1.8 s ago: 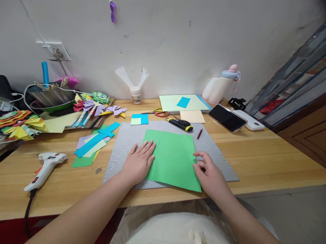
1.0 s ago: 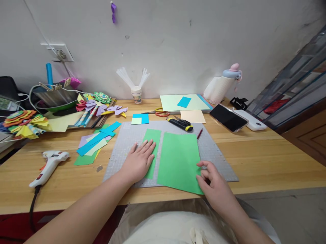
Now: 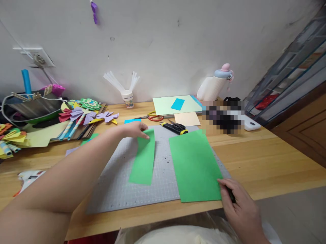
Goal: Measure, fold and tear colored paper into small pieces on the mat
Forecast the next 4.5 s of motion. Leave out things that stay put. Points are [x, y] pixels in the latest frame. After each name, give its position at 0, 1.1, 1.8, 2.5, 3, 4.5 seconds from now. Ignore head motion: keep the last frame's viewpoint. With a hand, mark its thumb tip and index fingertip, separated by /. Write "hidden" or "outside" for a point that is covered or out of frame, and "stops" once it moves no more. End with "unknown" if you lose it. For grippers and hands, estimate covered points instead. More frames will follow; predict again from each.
large green paper sheet: [195, 165] [166, 162] [131, 173] [131, 175] [132, 176] [133, 180]
wide green paper strip: [144, 157] [147, 137] stops
red pencil: [195, 138] [195, 138] [195, 138] [196, 149] [149, 198] [153, 204]
left hand: [149, 135]/[146, 134] [132, 160]/[131, 157] [103, 199]/[96, 177] [100, 206]/[109, 200] [99, 206]/[108, 201] [94, 231]/[96, 210]
right hand: [223, 188]/[218, 182] [195, 150]/[196, 148] [198, 135]/[201, 134] [191, 150]/[193, 150] [142, 213]/[136, 204] [150, 213]/[134, 206]

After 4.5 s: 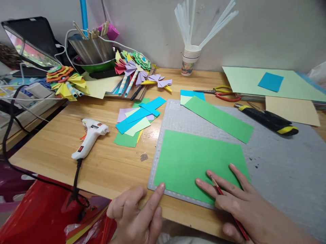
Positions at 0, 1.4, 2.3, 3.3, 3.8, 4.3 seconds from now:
red pencil: [230, 210] [218, 127] [208, 130] [180, 127] stops
right hand: [219, 215]/[199, 198] [200, 142]/[212, 132] [199, 136]/[204, 134] [174, 133]/[176, 130] stops

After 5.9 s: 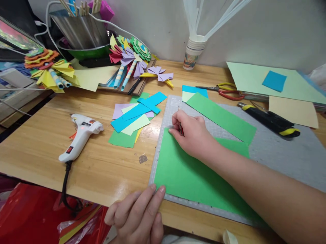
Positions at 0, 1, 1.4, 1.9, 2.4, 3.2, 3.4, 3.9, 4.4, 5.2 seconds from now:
red pencil: [180, 126] [199, 128] [238, 140] [269, 144] [224, 225] [220, 210] [217, 210] [214, 208] [213, 210] [219, 172]
left hand: [150, 208]/[160, 190] [175, 221]/[177, 194] [171, 213]/[178, 192] [171, 208]/[182, 193] [171, 209]/[184, 193] [172, 212]/[186, 196] [173, 209]/[186, 195] [173, 211]/[185, 195] [172, 210]/[185, 196] [174, 212]/[184, 198]
right hand: [174, 130]/[176, 127] [188, 132]/[193, 130] [221, 143]/[228, 142] [247, 141]/[248, 136] [221, 231]/[218, 243] [205, 204]/[208, 211] [203, 206]/[210, 216] [199, 203]/[209, 216] [197, 203]/[209, 217] [204, 166]/[206, 178]

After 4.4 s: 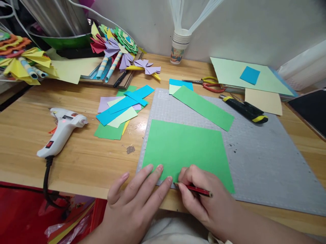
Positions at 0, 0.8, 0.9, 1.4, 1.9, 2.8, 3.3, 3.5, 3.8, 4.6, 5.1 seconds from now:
large green paper sheet: [186, 156] [186, 156] [186, 156] [186, 156] [186, 156] [186, 156] [186, 156] [188, 158] [188, 148] [314, 148] [216, 151]
red pencil: [194, 188] [198, 154] [185, 138] [161, 136] [159, 139] [159, 139] [183, 112] [177, 115] [201, 112] [282, 127] [261, 135]
left hand: [158, 194]/[170, 180] [160, 196]/[169, 183] [160, 198]/[169, 183] [162, 196]/[168, 184] [162, 192]/[167, 184] [163, 193]/[168, 184] [162, 198]/[167, 183] [164, 199]/[168, 182] [160, 208]/[155, 186] [256, 173]/[285, 185] [221, 177]/[227, 178]
right hand: [180, 184]/[190, 195] [185, 150]/[187, 161] [175, 137]/[175, 142] [152, 141]/[153, 141] [152, 143]/[153, 144] [151, 144]/[153, 144] [171, 109]/[169, 113] [169, 116]/[173, 119] [187, 121]/[194, 116] [297, 128]/[291, 119] [284, 137]/[266, 128]

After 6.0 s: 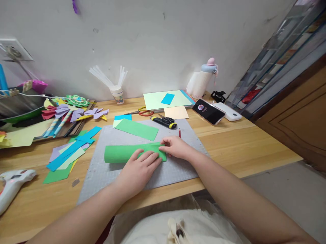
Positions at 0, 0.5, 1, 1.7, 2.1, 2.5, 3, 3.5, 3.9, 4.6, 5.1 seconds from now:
large green paper sheet: [135, 153] [136, 153] [136, 151] [136, 151] [136, 150] [136, 149] [136, 132] [145, 151] [146, 173] [155, 157] [158, 151]
left hand: [154, 167]/[163, 160] [153, 165]/[163, 157] [154, 166]/[163, 155] [152, 166]/[163, 156] [151, 167]/[164, 156] [151, 161]/[160, 152] [129, 142]/[127, 135] [126, 159]/[109, 146] [112, 181]/[124, 182] [132, 169]/[129, 177] [134, 157]/[128, 160]
right hand: [160, 149]/[162, 150] [159, 145]/[160, 147] [160, 143]/[159, 145] [159, 141]/[158, 143] [159, 142]/[159, 143] [158, 141]/[161, 141] [168, 127]/[166, 124] [164, 152]/[160, 155] [168, 175]/[158, 172] [177, 158]/[174, 161] [146, 169]/[137, 162]

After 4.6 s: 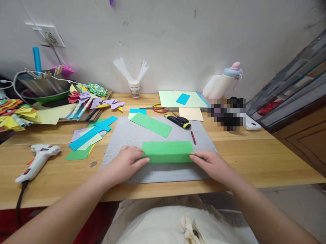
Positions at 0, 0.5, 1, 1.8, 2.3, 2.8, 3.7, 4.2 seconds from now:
large green paper sheet: [168, 152] [172, 146] [170, 149] stops
left hand: [148, 159]/[143, 166] [148, 149]/[141, 150] [148, 147]/[145, 147] [147, 148]/[144, 147] [144, 145]/[143, 145] stops
right hand: [191, 156]/[186, 158] [161, 161]/[152, 153] [150, 171]/[143, 162] stops

